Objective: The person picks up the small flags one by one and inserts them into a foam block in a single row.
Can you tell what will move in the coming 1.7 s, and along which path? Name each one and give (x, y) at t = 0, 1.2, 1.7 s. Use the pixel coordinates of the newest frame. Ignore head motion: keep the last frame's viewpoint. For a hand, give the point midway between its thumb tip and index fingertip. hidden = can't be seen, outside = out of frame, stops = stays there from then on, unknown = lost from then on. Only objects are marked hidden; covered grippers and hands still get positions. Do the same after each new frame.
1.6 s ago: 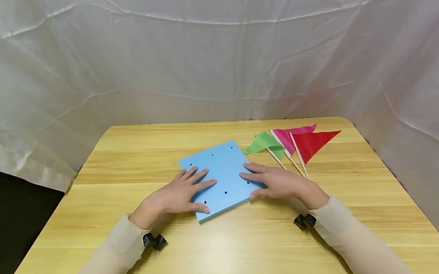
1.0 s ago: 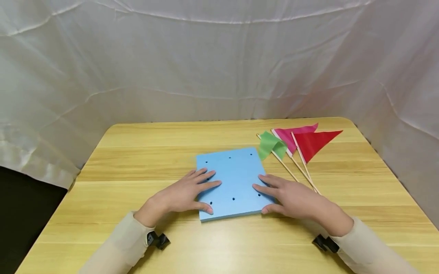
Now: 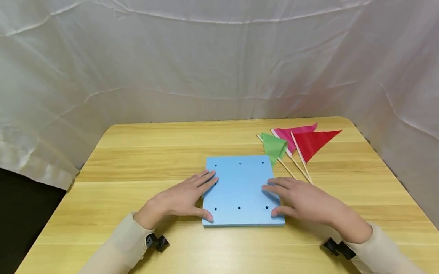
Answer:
right hand: (268, 200) (290, 174) (291, 176)

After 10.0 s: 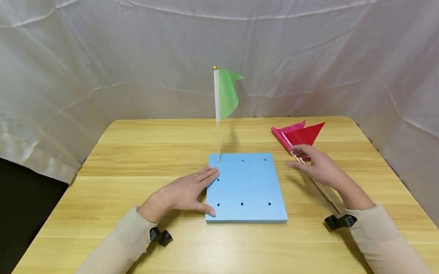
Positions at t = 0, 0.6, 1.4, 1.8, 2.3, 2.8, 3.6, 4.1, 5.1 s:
red flag on stick: (301, 143) (301, 143) (301, 143) (303, 147) (307, 146) (311, 144) (313, 139) (314, 130) (311, 121)
right hand: (291, 158) (304, 165) (310, 171) (316, 171) (318, 169) (319, 163) (317, 157) (319, 152) (311, 147)

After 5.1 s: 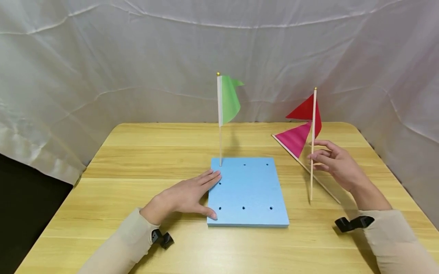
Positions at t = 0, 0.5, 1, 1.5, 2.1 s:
red flag on stick: (313, 126) (313, 124) (306, 118) (289, 110) (267, 104)
right hand: (313, 151) (308, 150) (298, 146) (282, 139) (263, 133)

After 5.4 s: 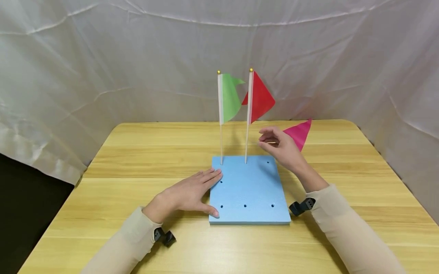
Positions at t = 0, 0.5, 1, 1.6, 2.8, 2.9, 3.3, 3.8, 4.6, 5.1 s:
pink flag on stick: (298, 137) (298, 137) (298, 137) (298, 137) (298, 137) (298, 137) (298, 137) (293, 145) (292, 144) (289, 144)
right hand: (260, 138) (271, 141) (283, 147) (296, 153) (309, 164) stops

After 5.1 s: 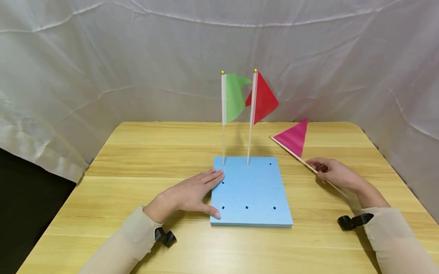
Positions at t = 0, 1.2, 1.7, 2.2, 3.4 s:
pink flag on stick: (296, 147) (294, 147) (296, 135) (308, 126) (317, 99)
right hand: (312, 168) (306, 166) (307, 159) (310, 152) (303, 137)

